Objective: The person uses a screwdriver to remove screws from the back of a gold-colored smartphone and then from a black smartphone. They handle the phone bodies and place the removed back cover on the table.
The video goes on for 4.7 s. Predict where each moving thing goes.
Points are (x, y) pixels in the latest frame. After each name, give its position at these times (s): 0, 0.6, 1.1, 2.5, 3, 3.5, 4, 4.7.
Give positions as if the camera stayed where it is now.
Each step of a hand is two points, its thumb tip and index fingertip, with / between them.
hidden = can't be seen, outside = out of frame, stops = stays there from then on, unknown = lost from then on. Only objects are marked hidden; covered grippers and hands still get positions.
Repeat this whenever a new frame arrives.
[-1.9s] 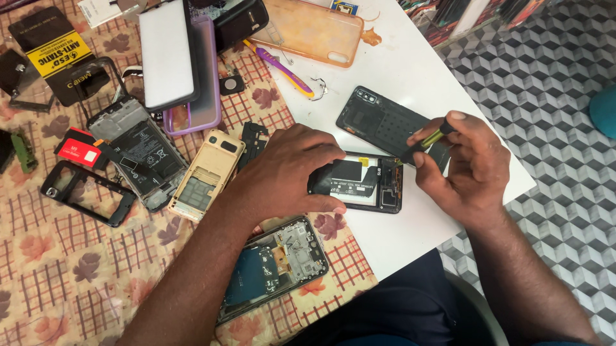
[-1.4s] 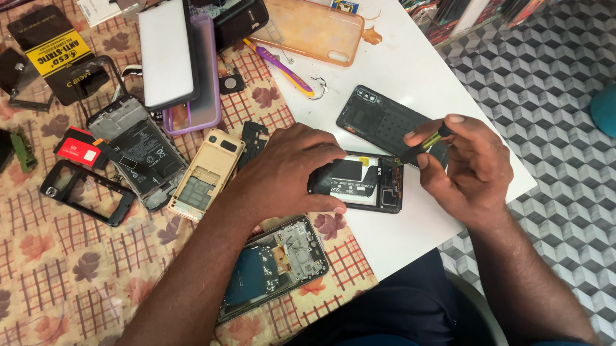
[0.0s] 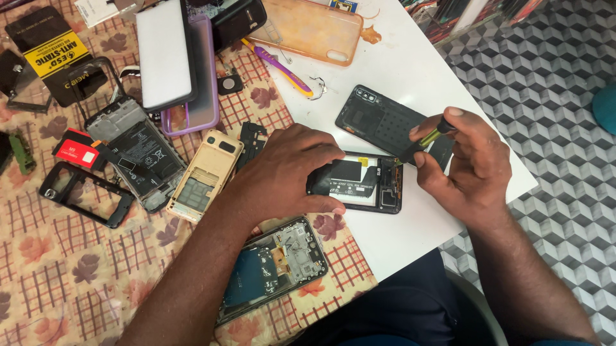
right hand: (416, 158)/(444, 113) (411, 157)/(443, 109) (408, 154)/(446, 103) (408, 158)/(444, 108) (404, 153)/(447, 102) (413, 157)/(444, 110) (408, 156)/(448, 106) (418, 149)/(458, 99)

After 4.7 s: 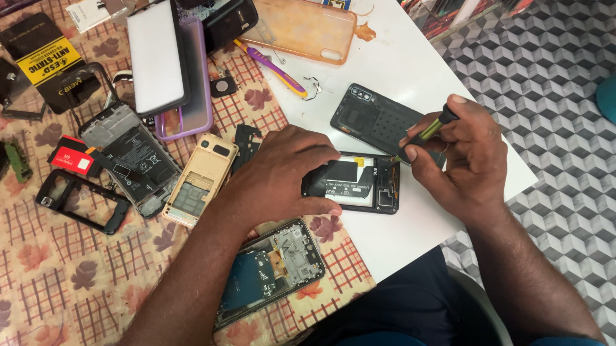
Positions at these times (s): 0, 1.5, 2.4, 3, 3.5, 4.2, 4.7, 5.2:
green and black precision screwdriver: (424, 136) (429, 117) (384, 125) (350, 119) (358, 113) (423, 139) stops
right hand: (411, 148)/(450, 98) (426, 129)/(458, 72) (383, 147)/(378, 91) (357, 140)/(324, 83) (359, 126)/(335, 70) (419, 150)/(457, 104) (420, 150)/(461, 108) (419, 154)/(458, 112)

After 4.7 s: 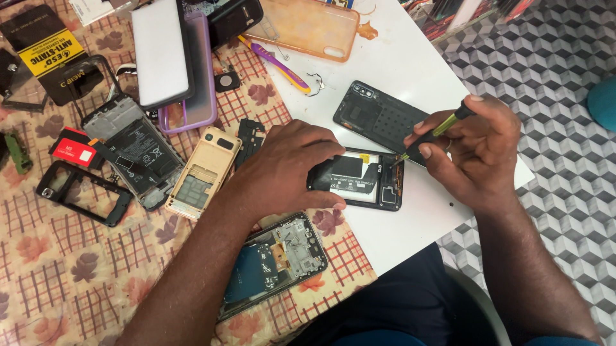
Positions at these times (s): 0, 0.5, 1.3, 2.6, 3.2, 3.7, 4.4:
green and black precision screwdriver: (432, 135) (433, 136) (433, 138) (428, 145) stops
right hand: (427, 144)/(470, 101) (425, 149)/(467, 105) (424, 150)/(464, 107) (413, 172)/(448, 117) (421, 161)/(454, 119) (415, 167)/(449, 124) (415, 163)/(448, 118)

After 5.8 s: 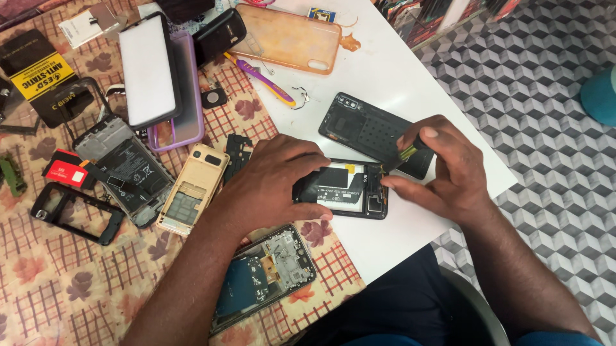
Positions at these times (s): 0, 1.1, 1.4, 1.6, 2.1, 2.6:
right hand: (385, 183)/(420, 132) (381, 182)/(416, 128) (383, 179)/(416, 127) (384, 164)/(414, 120) (381, 167)/(410, 115) (388, 171)/(411, 127)

